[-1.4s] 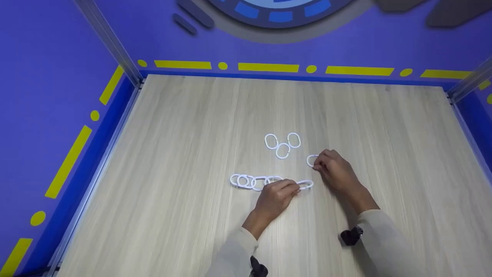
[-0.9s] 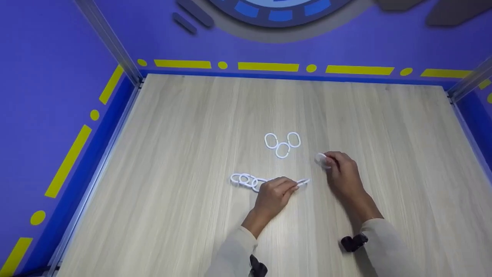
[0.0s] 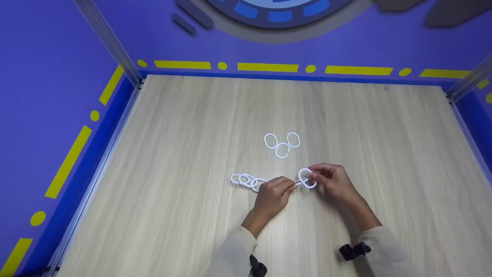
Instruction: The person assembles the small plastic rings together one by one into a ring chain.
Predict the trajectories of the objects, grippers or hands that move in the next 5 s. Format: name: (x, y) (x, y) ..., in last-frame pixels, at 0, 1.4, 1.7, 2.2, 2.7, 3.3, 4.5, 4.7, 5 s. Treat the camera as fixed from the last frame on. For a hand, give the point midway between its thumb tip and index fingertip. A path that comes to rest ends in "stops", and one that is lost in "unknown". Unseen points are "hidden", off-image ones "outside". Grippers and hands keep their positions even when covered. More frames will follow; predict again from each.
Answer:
white plastic ring: (293, 140) (293, 140) (293, 140) (293, 140) (293, 140) (294, 141) (310, 151) (312, 153) (319, 166)
left hand: (298, 188) (296, 188) (310, 195) (307, 195) stops
right hand: (312, 176) (314, 180) (312, 182) (312, 183) (311, 164) (304, 155) (310, 154) (312, 157) (320, 163)

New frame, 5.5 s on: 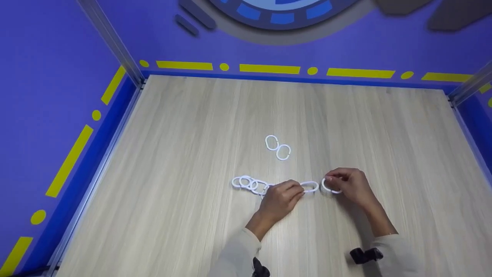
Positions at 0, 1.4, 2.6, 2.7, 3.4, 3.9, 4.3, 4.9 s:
white plastic ring chain: (269, 188) (270, 188) (272, 188) (272, 188) (273, 190) (273, 190) (260, 186) (234, 182)
white plastic ring: (309, 187) (307, 187) (311, 191) (312, 195) (317, 195) (313, 197) (293, 194) (264, 187)
white plastic ring: (331, 185) (317, 187) (321, 183) (321, 184) (325, 184) (319, 185) (297, 183) (270, 175)
left hand: (306, 195) (305, 194) (305, 198) (305, 198) (315, 191) (313, 190) (292, 186) (265, 178)
right hand: (329, 180) (321, 183) (324, 179) (325, 179) (327, 181) (321, 189) (323, 172) (299, 157)

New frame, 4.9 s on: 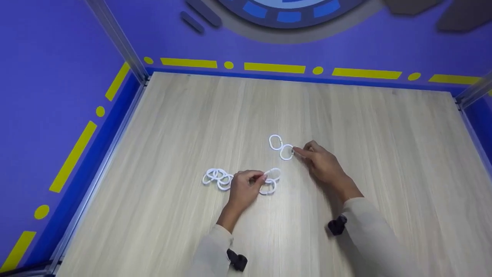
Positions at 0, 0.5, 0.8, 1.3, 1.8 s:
white plastic ring: (287, 152) (286, 153) (297, 152) (301, 154) (301, 158)

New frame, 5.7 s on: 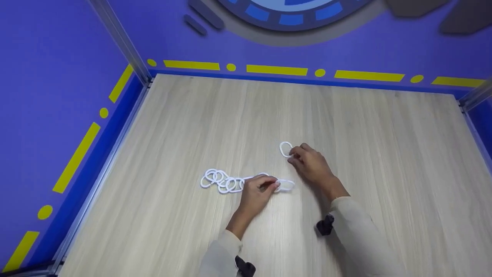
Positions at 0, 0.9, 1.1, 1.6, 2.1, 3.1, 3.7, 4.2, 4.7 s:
white plastic ring chain: (242, 183) (243, 183) (243, 183) (243, 184) (243, 184) (245, 184) (253, 182) (260, 180) (271, 176)
white plastic ring: hidden hidden hidden hidden hidden hidden (280, 182) (286, 177) (300, 173)
white plastic ring: (285, 185) (285, 185) (284, 185) (284, 185) (283, 186) (284, 184) (293, 180) (301, 177) (316, 172)
white plastic ring: (287, 149) (307, 152) (301, 155) (291, 170) (288, 174) (296, 182) (309, 178) (316, 173) (333, 170)
left hand: (282, 184) (281, 184) (281, 183) (281, 183) (281, 184) (281, 183) (281, 184) (279, 182) (256, 174)
right hand: (292, 161) (311, 159) (308, 159) (295, 170) (291, 173) (302, 182) (315, 180) (325, 173) (342, 170)

